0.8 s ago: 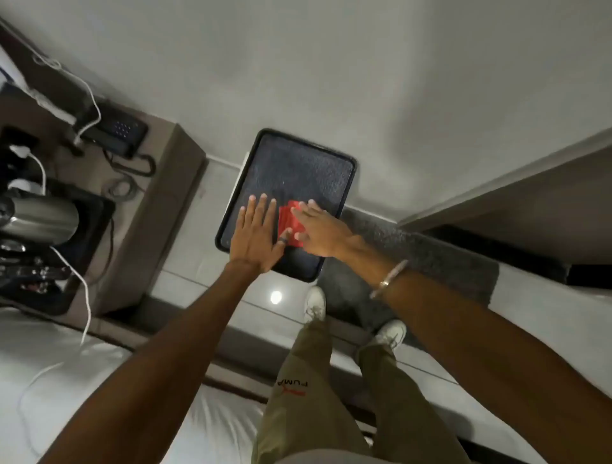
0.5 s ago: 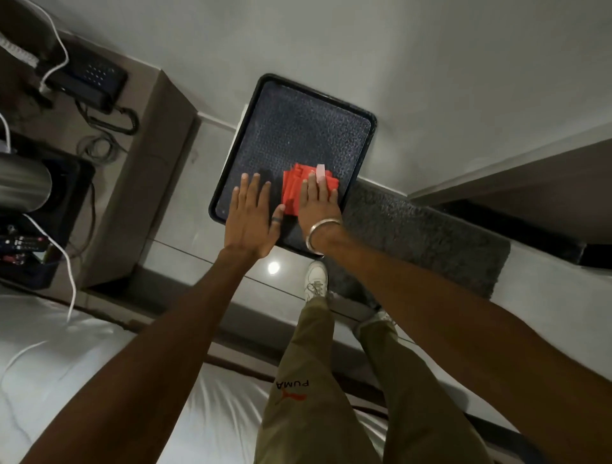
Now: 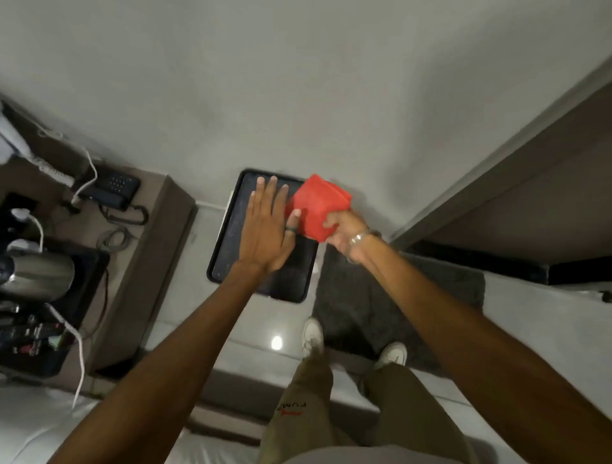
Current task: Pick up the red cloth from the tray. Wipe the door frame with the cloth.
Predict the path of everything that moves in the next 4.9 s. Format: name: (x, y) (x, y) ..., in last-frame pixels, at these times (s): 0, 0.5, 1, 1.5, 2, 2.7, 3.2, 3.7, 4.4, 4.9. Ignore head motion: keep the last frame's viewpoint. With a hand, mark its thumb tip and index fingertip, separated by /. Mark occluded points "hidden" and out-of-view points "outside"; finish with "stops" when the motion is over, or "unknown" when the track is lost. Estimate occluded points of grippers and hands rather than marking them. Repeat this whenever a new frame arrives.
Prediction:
red folded cloth: (318, 207) outside outside outside outside hidden hidden hidden hidden hidden
left hand: (294, 209)/(281, 185) outside unknown
right hand: (322, 224)/(318, 209) outside outside outside unknown

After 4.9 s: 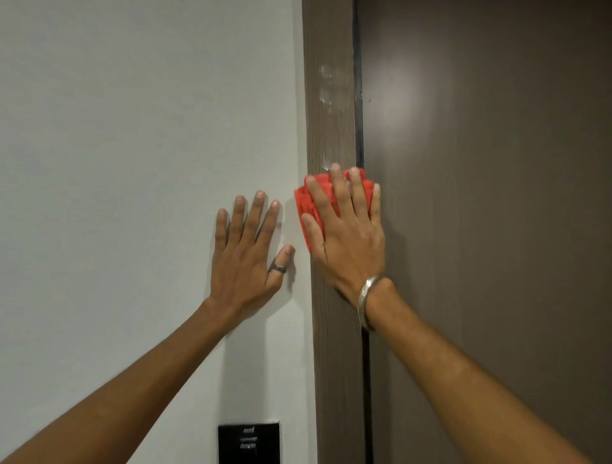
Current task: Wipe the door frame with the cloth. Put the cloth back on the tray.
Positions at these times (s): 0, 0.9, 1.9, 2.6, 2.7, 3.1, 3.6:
red folded cloth: (336, 205) (333, 106) (329, 98) (356, 450) outside outside outside
left hand: (286, 243)/(268, 198) (271, 112)/(252, 64) (282, 188)/(265, 143) outside/(271, 461) outside outside outside
right hand: (308, 210)/(320, 171) (304, 108)/(317, 72) (300, 109)/(315, 70) (356, 434)/(361, 414) outside/(336, 461) outside outside

